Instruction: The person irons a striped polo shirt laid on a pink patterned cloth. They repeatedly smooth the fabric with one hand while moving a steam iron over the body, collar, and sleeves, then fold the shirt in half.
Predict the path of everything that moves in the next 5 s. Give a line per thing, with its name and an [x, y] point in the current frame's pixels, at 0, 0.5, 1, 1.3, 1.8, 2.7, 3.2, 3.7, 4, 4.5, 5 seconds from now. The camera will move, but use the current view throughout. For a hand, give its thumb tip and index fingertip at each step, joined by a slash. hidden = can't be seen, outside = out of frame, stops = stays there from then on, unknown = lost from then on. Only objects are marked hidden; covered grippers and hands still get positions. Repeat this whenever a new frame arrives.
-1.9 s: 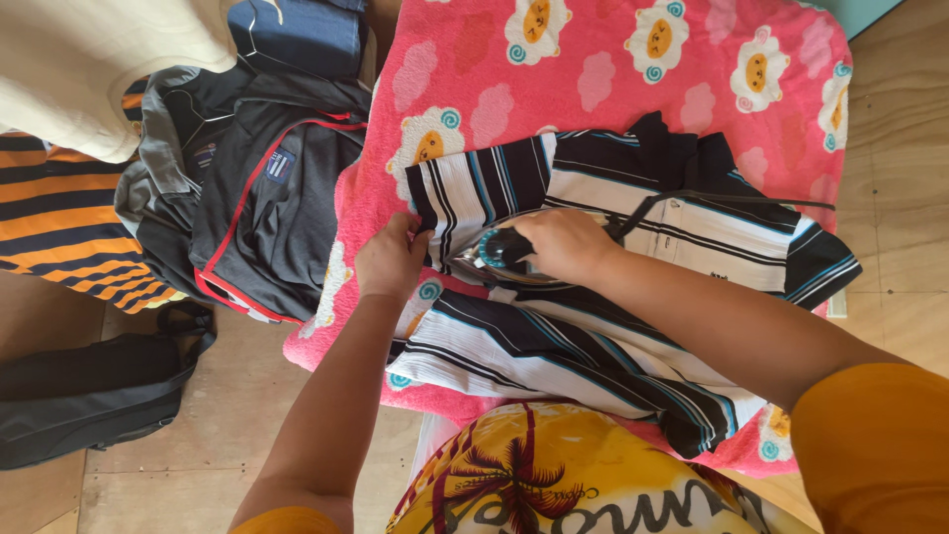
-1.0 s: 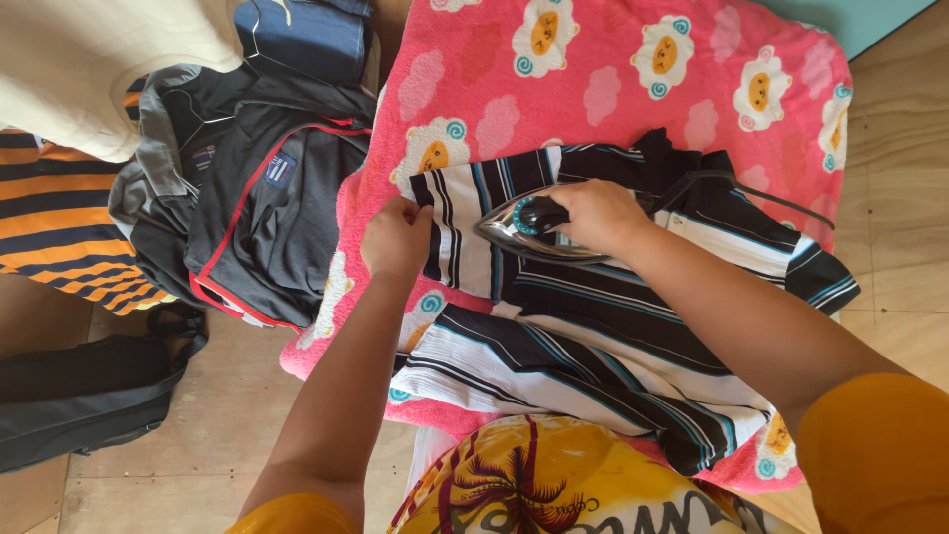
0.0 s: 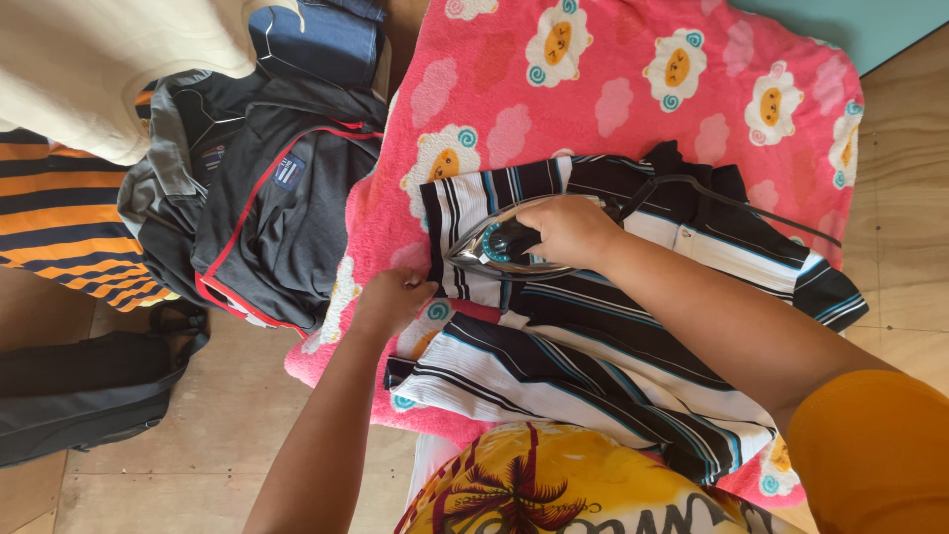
black and chrome iron: [526, 242] [524, 205] [489, 195] [481, 188] [589, 159] [782, 160] [800, 163] stops
striped polo shirt: [632, 317] [630, 316] [631, 323] [628, 323] [625, 314] [689, 308] [666, 306] [653, 325] [620, 324] [545, 355] [559, 364]
left hand: [434, 288]/[421, 290] [433, 291]/[420, 292] [434, 290]/[424, 294] [433, 288]/[423, 295] [431, 280]/[419, 291] [437, 247]/[410, 260] [421, 236]/[398, 250] [443, 238]/[425, 237] [414, 249]/[396, 241] [327, 304]/[312, 296] [369, 256]/[346, 231]
right hand: [528, 252]/[528, 231] [520, 212]/[508, 175] [485, 192]/[491, 166] [476, 187]/[485, 160] [584, 152]/[595, 121] [779, 138]/[807, 124] [757, 205]/[788, 189] [643, 350]/[671, 318] [631, 328]/[652, 317] [562, 372]/[574, 365] [646, 311]/[658, 302]

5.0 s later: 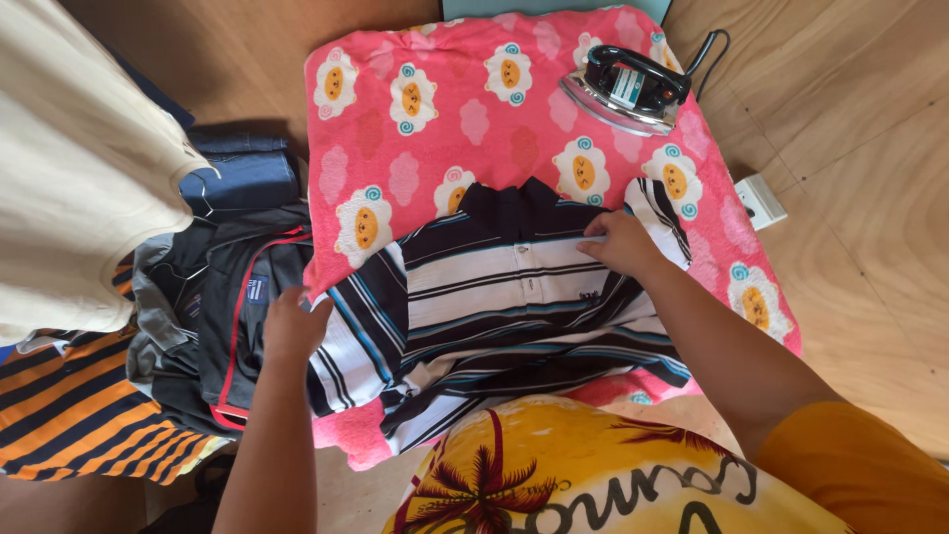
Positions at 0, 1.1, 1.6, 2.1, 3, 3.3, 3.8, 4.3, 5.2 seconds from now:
black and chrome iron: [626, 90] [626, 90] [626, 90] [626, 90] [656, 85] [658, 82] [552, 163] [525, 183] [510, 173]
striped polo shirt: [522, 319] [545, 303] [547, 292] [548, 292] [528, 295] [533, 295] [531, 299] [524, 302] [520, 306]
left hand: [330, 300]/[306, 289] [497, 177]/[479, 180] [480, 173]/[465, 175] [469, 182]/[454, 187] [380, 238]/[366, 236] [374, 242]/[366, 247] [376, 249]/[368, 258] [370, 255]/[370, 260] [373, 261]/[370, 264]
right hand: [582, 247]/[590, 236] [560, 173]/[557, 170] [574, 157]/[583, 153] [577, 161]/[592, 149] [646, 52]/[667, 37] [639, 48]/[658, 54] [550, 156]/[536, 136] [509, 179]/[521, 160] [483, 157]/[501, 141]

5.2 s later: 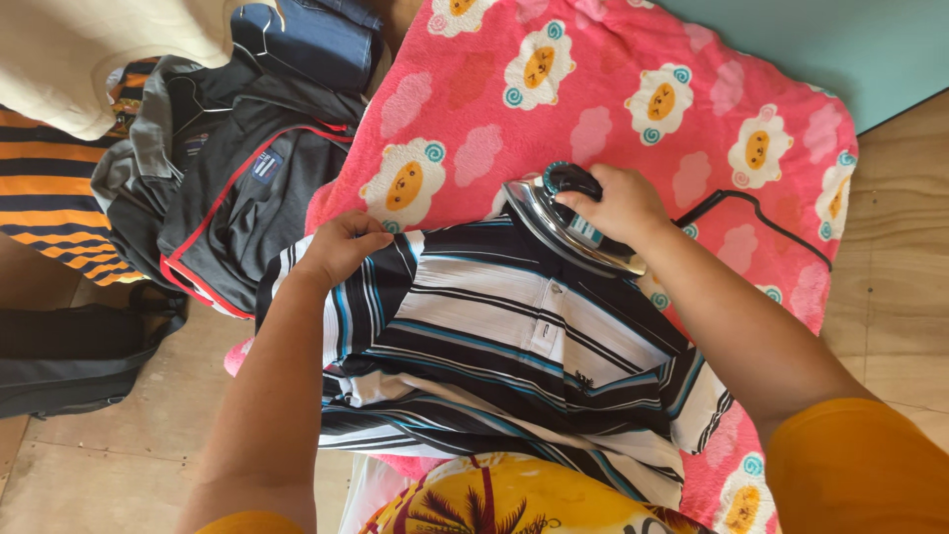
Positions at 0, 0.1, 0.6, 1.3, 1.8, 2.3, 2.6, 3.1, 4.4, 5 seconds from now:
black and chrome iron: [575, 223] [571, 219] [553, 230] [517, 225] [587, 195] [695, 297] [708, 305] [789, 336] [817, 309] [801, 313]
striped polo shirt: [509, 360] [509, 361] [507, 359] [510, 358] [521, 360] [523, 355] [524, 357] [539, 363] [575, 358] [600, 358]
left hand: [388, 241]/[384, 241] [389, 241]/[384, 240] [391, 243]/[383, 242] [394, 245]/[386, 243] [394, 241]/[388, 238] [397, 233]/[390, 232] [403, 226]/[393, 224] [575, 213]/[583, 199] [633, 247]/[643, 229] [538, 236]/[552, 203]
right hand: [559, 200]/[586, 190] [556, 195]/[582, 186] [543, 237]/[552, 207] [492, 252]/[502, 216] [556, 202]/[582, 177] [651, 296]/[673, 278] [650, 308]/[663, 283] [722, 350]/[732, 323] [687, 317]/[703, 294] [663, 316]/[685, 296]

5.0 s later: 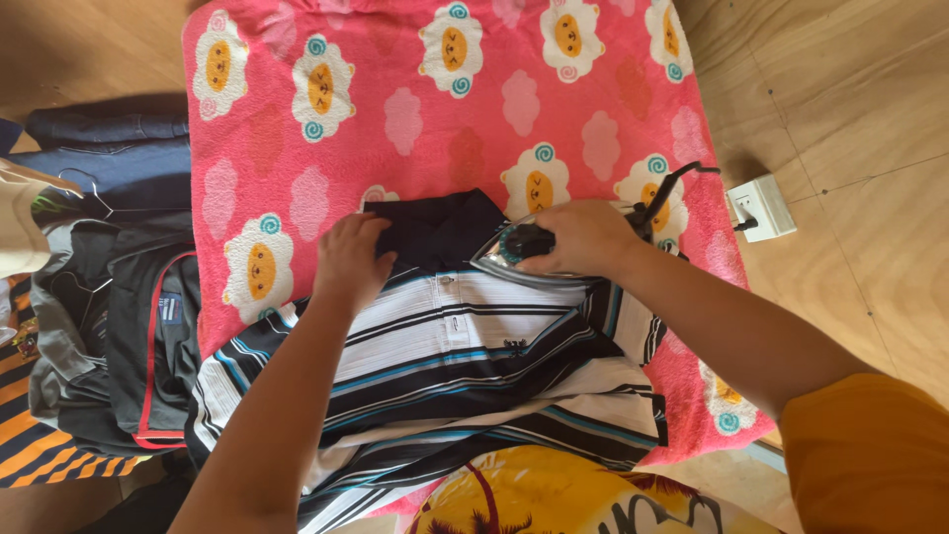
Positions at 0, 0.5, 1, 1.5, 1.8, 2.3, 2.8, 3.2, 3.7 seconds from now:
black and chrome iron: [552, 249] [542, 267] [537, 278] [582, 180] [598, 150] [585, 181] [576, 209] stops
striped polo shirt: [463, 360] [452, 368] [452, 368] [452, 368] [452, 368] [449, 375] [473, 354] [442, 392] [370, 294]
left hand: [393, 258]/[386, 222] [334, 307]/[319, 281] [328, 310]/[315, 286] [312, 319]/[298, 303] [311, 325]/[295, 304] [303, 331]/[291, 308] [293, 326]/[283, 309] [205, 322]/[201, 300] outside
right hand: [526, 273]/[544, 237] [524, 278]/[526, 240] [524, 283]/[525, 243] [583, 152]/[613, 131] [592, 101]/[629, 91] [599, 119]/[630, 79] [570, 241]/[578, 211] [596, 203]/[596, 190] outside

